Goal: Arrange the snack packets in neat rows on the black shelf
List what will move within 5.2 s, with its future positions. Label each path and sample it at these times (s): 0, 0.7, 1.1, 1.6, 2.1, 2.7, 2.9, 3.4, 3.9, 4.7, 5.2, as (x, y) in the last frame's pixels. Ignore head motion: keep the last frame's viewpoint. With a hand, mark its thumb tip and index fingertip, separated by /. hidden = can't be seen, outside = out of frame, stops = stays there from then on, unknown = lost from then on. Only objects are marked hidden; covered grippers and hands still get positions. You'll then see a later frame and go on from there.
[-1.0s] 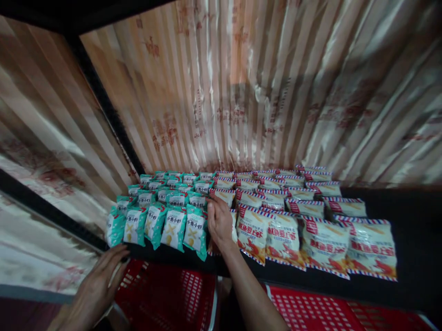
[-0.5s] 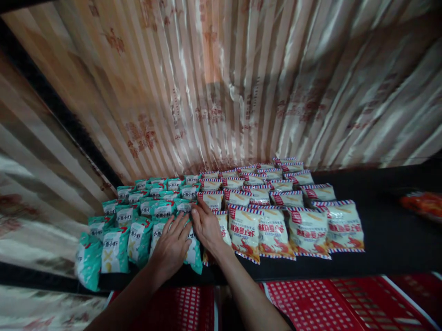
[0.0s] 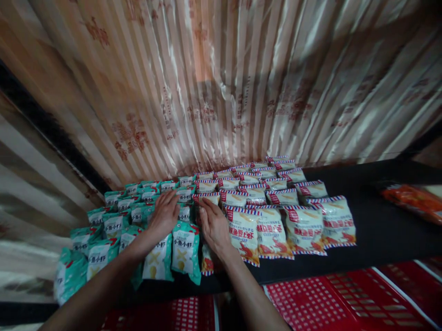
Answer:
white and red snack packet with striped edges: (209, 250) (209, 250) (209, 250) (209, 250) (209, 250) (209, 250) (212, 245) (212, 244) (213, 242) (208, 236) (208, 236)
left hand: (178, 205)/(182, 197) (182, 191)/(187, 187) (186, 190)/(187, 188) (193, 179)/(191, 175) (195, 180)/(195, 177) (212, 289)/(222, 270) (210, 311)/(217, 287) (209, 293)/(213, 269) (210, 290)/(213, 268) (208, 302)/(213, 276) (210, 322)/(213, 278)
right hand: (202, 210)/(197, 202) (203, 209)/(198, 202) (204, 210)/(198, 203) (204, 209)/(197, 201) (205, 209)/(198, 201) (229, 231)/(223, 215) (230, 265)/(226, 248) (229, 268)/(227, 251) (229, 266)/(227, 249) (223, 258)/(223, 240) (224, 259)/(222, 239)

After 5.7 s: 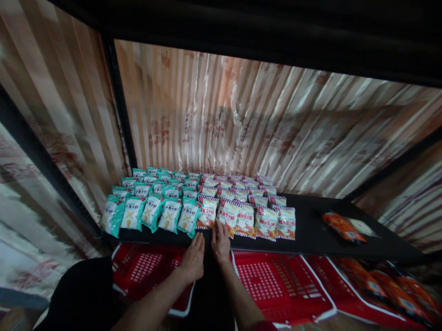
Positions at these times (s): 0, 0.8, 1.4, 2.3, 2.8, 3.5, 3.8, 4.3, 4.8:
left hand: (200, 265)/(204, 239) (197, 264)/(203, 240) (198, 263)/(203, 239) (190, 248)/(198, 235) (126, 219)/(124, 205) (129, 221)/(130, 206) (133, 225)/(135, 210) (145, 225)/(149, 211) (156, 223)/(160, 212)
right hand: (216, 229)/(216, 218) (215, 228)/(215, 220) (214, 228)/(215, 220) (215, 227)/(216, 221) (183, 227)/(182, 217) (130, 224)/(132, 211) (127, 221)/(129, 209) (145, 204)/(144, 195) (144, 190)/(146, 184)

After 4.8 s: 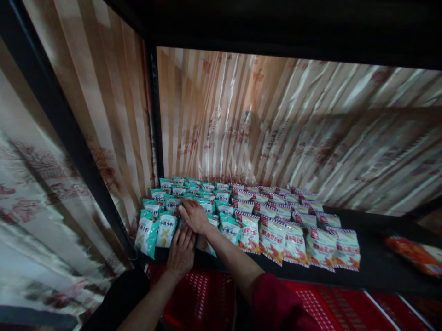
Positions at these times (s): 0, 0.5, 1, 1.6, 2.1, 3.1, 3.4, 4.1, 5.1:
right hand: (179, 209)/(179, 200) (175, 205)/(177, 202) (185, 190)/(186, 191) (191, 185)/(192, 189) (197, 183)/(197, 184) (200, 186)/(198, 185) (204, 190)/(201, 187) (199, 198)/(199, 195) (211, 251)/(208, 236)

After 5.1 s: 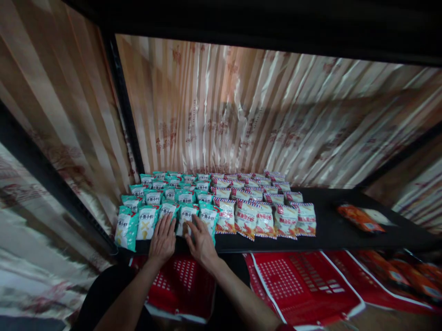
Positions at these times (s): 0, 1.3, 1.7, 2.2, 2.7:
teal and white snack packet: (209, 220) (209, 220) (205, 229) (204, 227) (206, 219)
left hand: (172, 234)/(176, 219) (187, 236)/(189, 221) (188, 237)/(189, 221) (186, 237)/(189, 221) (199, 230)/(198, 214)
right hand: (189, 234)/(186, 222) (186, 204)/(185, 197) (192, 208)/(191, 203) (193, 206)/(192, 203) (208, 221)/(205, 213)

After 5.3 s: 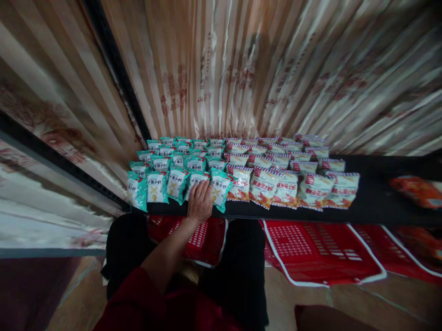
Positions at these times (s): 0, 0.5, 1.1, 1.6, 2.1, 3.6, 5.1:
left hand: (211, 199)/(213, 186) (210, 199)/(213, 186) (207, 198)/(210, 185) (209, 198)/(211, 185) (219, 202)/(224, 189) (222, 201)/(227, 189) (223, 200)/(228, 188)

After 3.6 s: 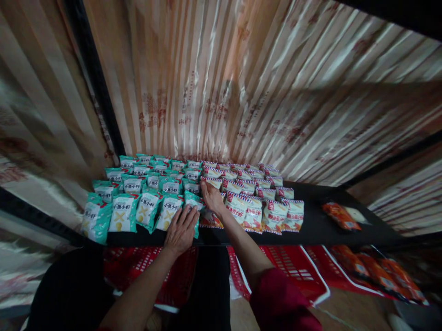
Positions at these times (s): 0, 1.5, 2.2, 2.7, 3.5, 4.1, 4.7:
white and red snack packet with striped edges: (211, 216) (211, 216) (211, 216) (211, 216) (211, 216) (212, 203) (211, 201)
left hand: (194, 226)/(200, 213) (196, 226)/(201, 213) (194, 226)/(201, 213) (193, 227)/(202, 216) (209, 228)/(215, 217) (211, 229)/(215, 219) (209, 229)/(219, 217)

